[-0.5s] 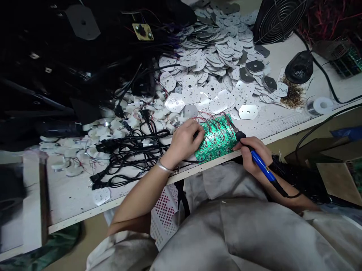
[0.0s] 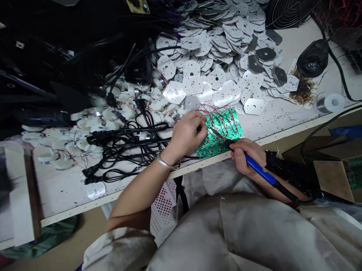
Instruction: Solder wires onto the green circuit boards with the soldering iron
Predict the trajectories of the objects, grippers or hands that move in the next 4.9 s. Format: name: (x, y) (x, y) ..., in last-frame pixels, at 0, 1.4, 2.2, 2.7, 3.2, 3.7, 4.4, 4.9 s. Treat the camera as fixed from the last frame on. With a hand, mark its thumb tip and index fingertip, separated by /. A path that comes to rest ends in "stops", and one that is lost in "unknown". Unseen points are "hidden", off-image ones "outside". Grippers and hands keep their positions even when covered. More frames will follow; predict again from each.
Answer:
blue soldering iron: (249, 160) (249, 157) (246, 155) (259, 154) (265, 144) (265, 144) (263, 144) (261, 146)
left hand: (204, 125)/(204, 130) (203, 125)/(204, 129) (203, 126)/(203, 130) (203, 126)/(203, 129) (202, 126)/(203, 129) (203, 126)/(203, 129) (203, 125)/(202, 130) (198, 120)/(200, 124)
right hand: (237, 148)/(230, 148) (234, 144)/(228, 143) (231, 143)/(226, 142) (246, 143)/(242, 138) (253, 136)/(253, 130) (253, 135)/(253, 129) (253, 136)/(253, 130) (248, 138)/(253, 131)

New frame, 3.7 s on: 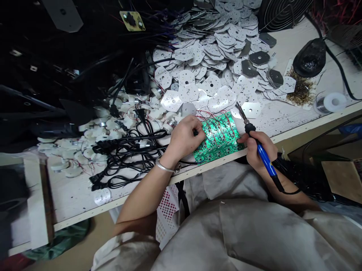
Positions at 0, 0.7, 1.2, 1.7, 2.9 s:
blue soldering iron: (261, 149) (259, 149) (258, 150) (256, 150) (231, 156)
black plastic housing: (137, 79) (137, 79) (137, 79) (135, 78) (152, 84)
left hand: (200, 132)/(200, 135) (200, 131)/(199, 136) (194, 127)/(196, 130) (175, 70)/(178, 70) (204, 153)/(211, 151)
right hand: (249, 140)/(248, 134) (249, 141)/(248, 135) (245, 142)/(248, 136) (243, 141)/(246, 137) (219, 147)/(213, 150)

